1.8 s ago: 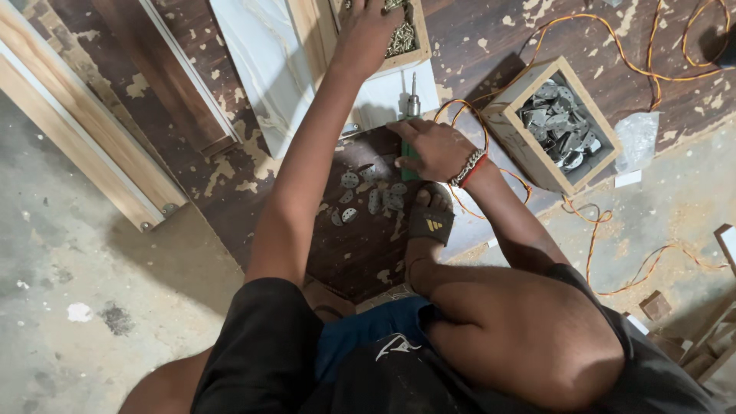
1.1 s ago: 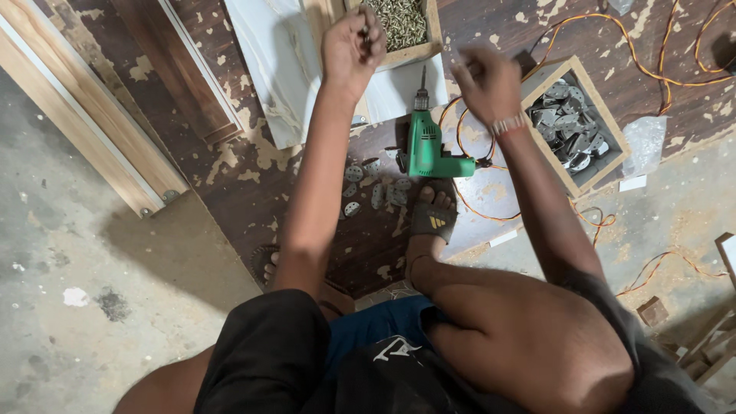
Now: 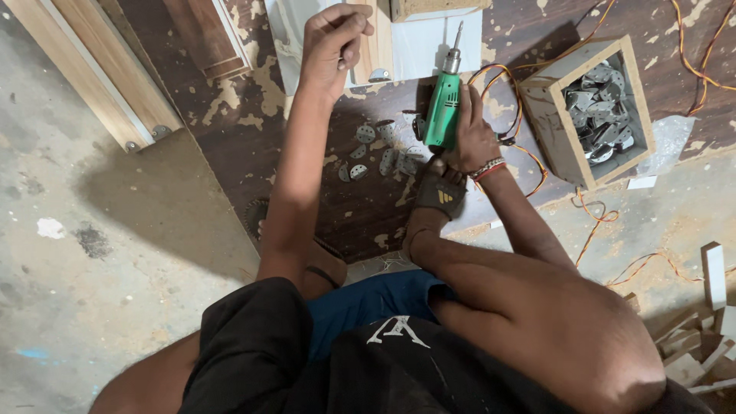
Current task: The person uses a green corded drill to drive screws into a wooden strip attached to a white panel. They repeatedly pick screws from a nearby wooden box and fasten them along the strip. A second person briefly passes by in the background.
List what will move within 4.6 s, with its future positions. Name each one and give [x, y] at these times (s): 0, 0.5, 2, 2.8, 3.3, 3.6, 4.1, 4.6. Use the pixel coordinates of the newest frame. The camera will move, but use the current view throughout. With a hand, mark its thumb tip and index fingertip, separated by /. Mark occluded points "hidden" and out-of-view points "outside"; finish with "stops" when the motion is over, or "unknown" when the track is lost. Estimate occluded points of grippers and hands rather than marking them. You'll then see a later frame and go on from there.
green corded drill: [444, 112] [475, 110] [463, 106] [441, 110] [440, 111] [418, 96] [411, 91] [410, 103]
left hand: [359, 21]/[367, 15] [375, 27]/[382, 29] [379, 79]/[373, 91] [373, 91]/[371, 97] [373, 87]/[372, 97] [384, 86]/[374, 89] [386, 97]/[381, 103] [387, 92]/[379, 95]
right hand: [444, 156]/[470, 85] [475, 154]/[494, 92] [472, 143]/[483, 97] [466, 140]/[467, 99] [465, 139]/[467, 96] [459, 128]/[451, 84] [444, 144]/[446, 86] [442, 146]/[434, 71]

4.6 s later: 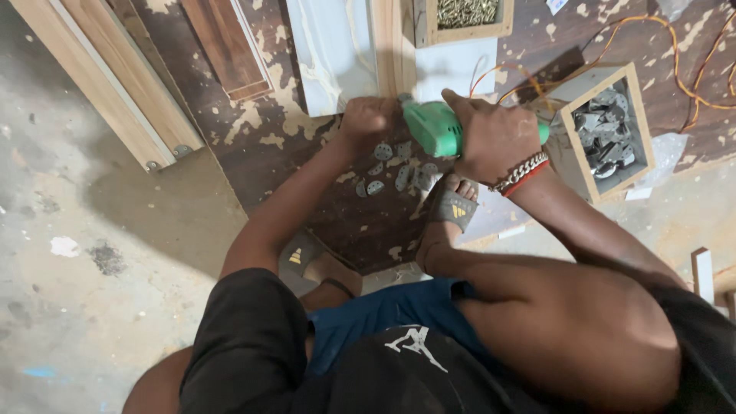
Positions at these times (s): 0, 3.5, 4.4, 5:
green corded drill: [435, 128] [454, 104] stops
light wooden strip: [393, 46] hidden outside outside
right hand: [456, 163]/[449, 92] [474, 129]/[478, 93] [483, 129]/[482, 95] [473, 138]/[477, 89]

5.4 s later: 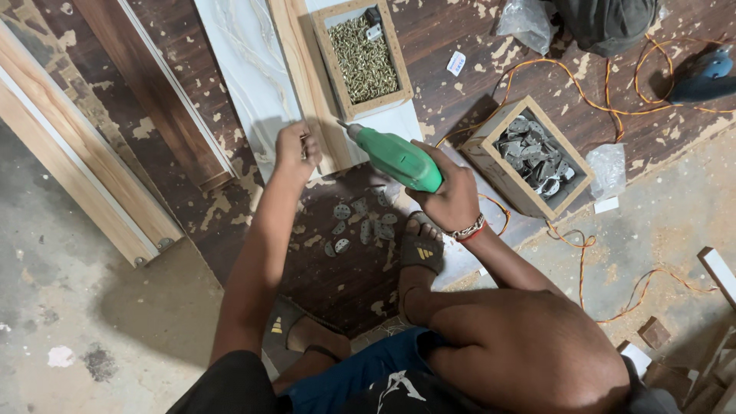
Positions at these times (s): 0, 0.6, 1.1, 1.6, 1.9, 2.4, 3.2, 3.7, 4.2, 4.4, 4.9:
green corded drill: [398, 159] [407, 164] [401, 173] [396, 179] [384, 189] [410, 170] [405, 177] stops
handful of brass screws: [306, 147] [325, 142] [318, 150] [318, 145] [319, 153] hidden hidden hidden hidden hidden hidden
left hand: [325, 135]/[324, 129] [327, 126]/[327, 118] [323, 133]/[326, 130] [316, 124]/[317, 131] [318, 126]/[320, 132] [303, 147]/[312, 139] [356, 212]/[348, 209] [342, 179]/[339, 182] [333, 172]/[328, 168] [340, 173]/[339, 171] [342, 177]/[332, 176]
right hand: [409, 190]/[413, 142] [410, 196]/[421, 152] [409, 205]/[416, 160] [415, 208]/[418, 164] [418, 218]/[403, 168] [416, 202]/[421, 159] [413, 209]/[417, 162] [417, 207]/[426, 160] stops

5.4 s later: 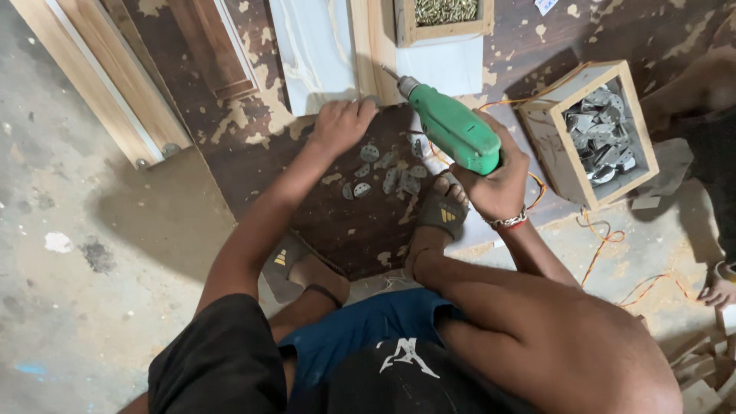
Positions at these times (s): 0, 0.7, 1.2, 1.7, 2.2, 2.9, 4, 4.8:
green corded drill: [454, 128] [453, 130] [453, 132] [452, 135] [445, 137] [446, 130] [425, 141] [397, 123]
half-round metal bracket: [371, 101] [376, 99] [377, 100] [379, 101] [380, 102] [382, 104] [387, 115] hidden
left hand: [373, 107]/[364, 107] [368, 108]/[369, 103] [371, 106]/[370, 104] [377, 105]/[374, 100] [382, 106]/[375, 103] [385, 107]/[378, 105] [385, 126]/[378, 127] [364, 108]/[355, 101]
right hand: [453, 165]/[475, 114] [453, 165]/[473, 116] [459, 166]/[474, 117] [472, 164]/[471, 117] [466, 166]/[461, 119] [469, 153]/[461, 109] [442, 148]/[436, 101] [410, 150]/[425, 112]

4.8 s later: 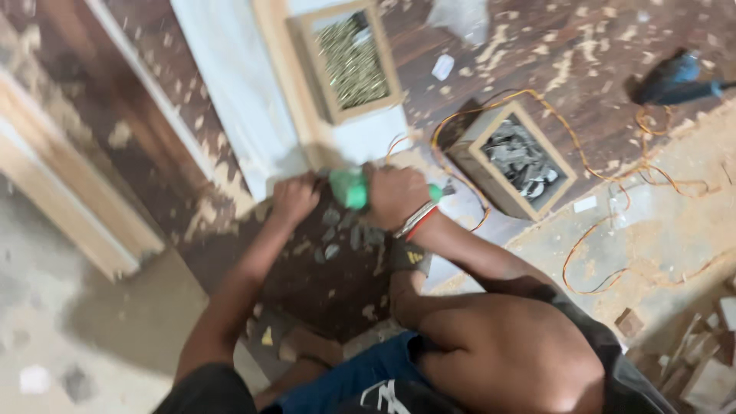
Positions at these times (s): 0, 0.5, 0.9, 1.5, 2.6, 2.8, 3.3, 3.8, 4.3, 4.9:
green corded drill: [351, 187] [333, 187] [325, 188] [328, 175] [345, 177] [353, 184] [388, 174] [388, 185] stops
left hand: [323, 181]/[313, 176] [308, 176]/[304, 179] [304, 179]/[295, 182] [270, 149]/[280, 143] [264, 132]/[277, 132] [277, 136]/[289, 140] [323, 164]/[320, 168] [333, 177]/[328, 181] [354, 177]/[332, 184] [356, 178]/[335, 183]
right hand: [368, 208]/[372, 174] [351, 212]/[352, 176] [342, 214]/[346, 176] [359, 209]/[342, 151] [371, 206]/[365, 160] [379, 213]/[372, 167] [413, 196]/[403, 155] [412, 200]/[397, 165] stops

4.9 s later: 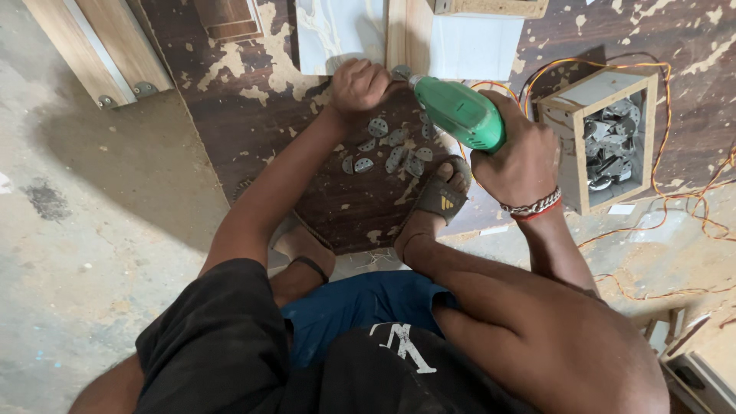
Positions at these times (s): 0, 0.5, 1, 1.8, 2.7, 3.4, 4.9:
green corded drill: [458, 113] [452, 114] [436, 114] [465, 99] [455, 100] [448, 104] [461, 109]
light wooden strip: [409, 34] [409, 34] [409, 34] outside outside outside outside
wooden strip with dark brown face: [229, 20] [229, 20] [229, 20] [229, 20] [229, 20] outside [407, 4]
half-round metal bracket: [400, 72] [400, 72] [400, 72] hidden [139, 31] [130, 57] [130, 57]
left hand: [411, 82]/[384, 78] [392, 89]/[385, 92] [394, 82]/[387, 84] [392, 88]/[369, 105] outside/[122, 10] outside [376, 55]/[364, 54]
right hand: [481, 141]/[479, 94] [471, 148]/[474, 94] [455, 137]/[456, 74] [485, 129]/[486, 80] [473, 130]/[470, 75] [473, 132]/[465, 78] [483, 139]/[482, 87]

